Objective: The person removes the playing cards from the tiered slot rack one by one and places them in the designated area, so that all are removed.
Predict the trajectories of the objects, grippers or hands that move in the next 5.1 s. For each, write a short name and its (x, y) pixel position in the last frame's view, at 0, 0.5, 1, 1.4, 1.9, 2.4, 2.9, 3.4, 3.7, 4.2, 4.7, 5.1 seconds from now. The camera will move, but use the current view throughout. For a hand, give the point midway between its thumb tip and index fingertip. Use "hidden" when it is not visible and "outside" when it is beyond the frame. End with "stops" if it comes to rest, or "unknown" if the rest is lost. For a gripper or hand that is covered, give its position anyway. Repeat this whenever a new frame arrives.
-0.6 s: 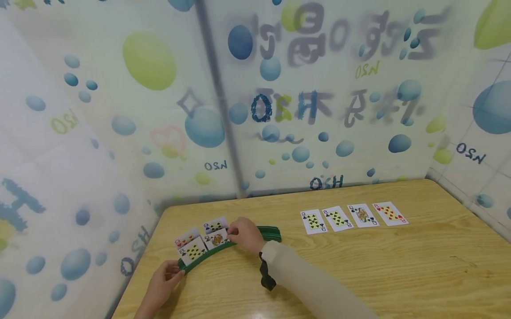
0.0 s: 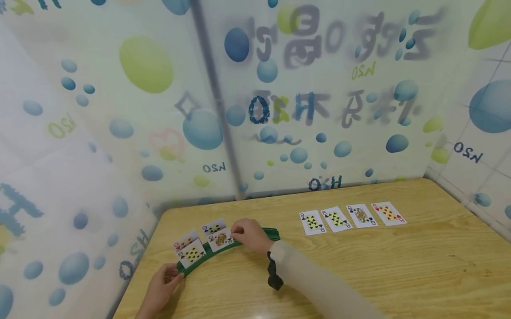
queen of clubs playing card: (221, 239) (230, 233) (258, 225) (280, 225) (305, 232) (319, 241) (326, 252) stops
right hand: (226, 236) (235, 231) (263, 225) (286, 225) (311, 231) (324, 237) (330, 248) (330, 248) (331, 249) (329, 245) (302, 232) (268, 223)

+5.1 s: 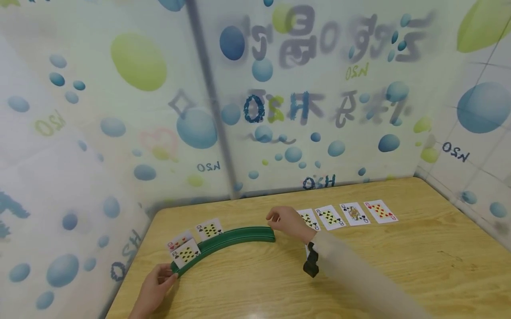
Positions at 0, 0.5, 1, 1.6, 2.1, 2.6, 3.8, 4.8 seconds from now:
ten of spades playing card: (210, 229) (210, 229) (210, 229) (210, 229) (210, 229) (211, 230) (251, 215) (314, 220)
right hand: (264, 222) (232, 225) (219, 229) (218, 233) (218, 233) (219, 231) (259, 220) (324, 227)

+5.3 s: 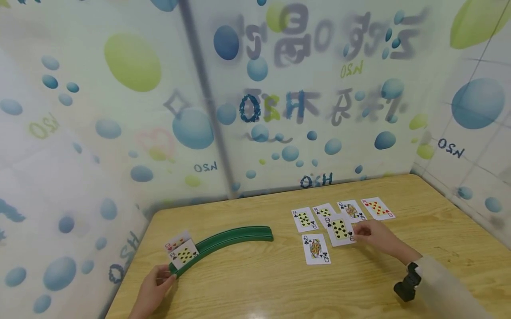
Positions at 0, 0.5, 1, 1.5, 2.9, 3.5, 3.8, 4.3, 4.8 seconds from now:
ten of spades playing card: (340, 229) (347, 241) (346, 245) stops
right hand: (349, 237) (357, 249) (355, 249) (355, 249) (296, 230) (250, 227) (233, 228) (208, 240) (196, 244)

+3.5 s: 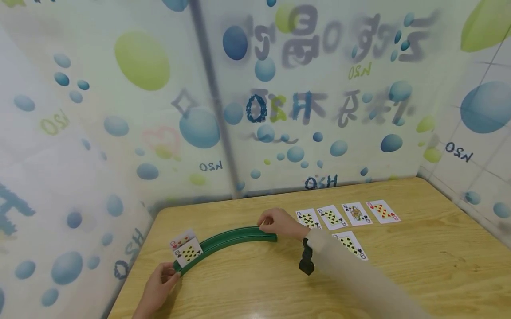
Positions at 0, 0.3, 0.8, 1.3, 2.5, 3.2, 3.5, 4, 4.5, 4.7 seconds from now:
ten of clubs playing card: (189, 253) (189, 253) (189, 253) (189, 253) (190, 254) (190, 250) (194, 249) (221, 237) (259, 222) (276, 217)
right hand: (255, 227) (237, 228) (212, 239) (201, 243) (196, 249) (196, 246) (200, 243) (226, 233) (264, 219) (281, 215)

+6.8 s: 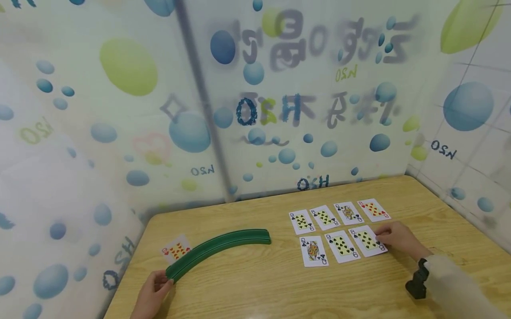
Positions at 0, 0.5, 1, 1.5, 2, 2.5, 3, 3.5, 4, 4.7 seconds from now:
right hand: (373, 237) (374, 239) (374, 239) (359, 232) (309, 225) (262, 229) (225, 235) (197, 243) (186, 248) (185, 247)

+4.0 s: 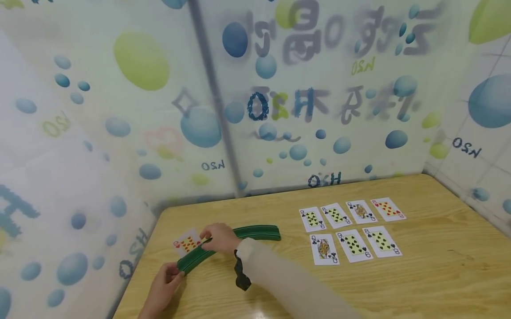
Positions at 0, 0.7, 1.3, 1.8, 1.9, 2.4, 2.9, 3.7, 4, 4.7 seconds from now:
ten of hearts playing card: (188, 243) (188, 246) (193, 237) (211, 229) (216, 225) (250, 208) (298, 202) (377, 210) (397, 216) (412, 235)
right hand: (197, 243) (196, 242) (202, 235) (220, 228) (225, 225) (260, 210) (306, 205) (386, 214) (406, 221) (424, 235)

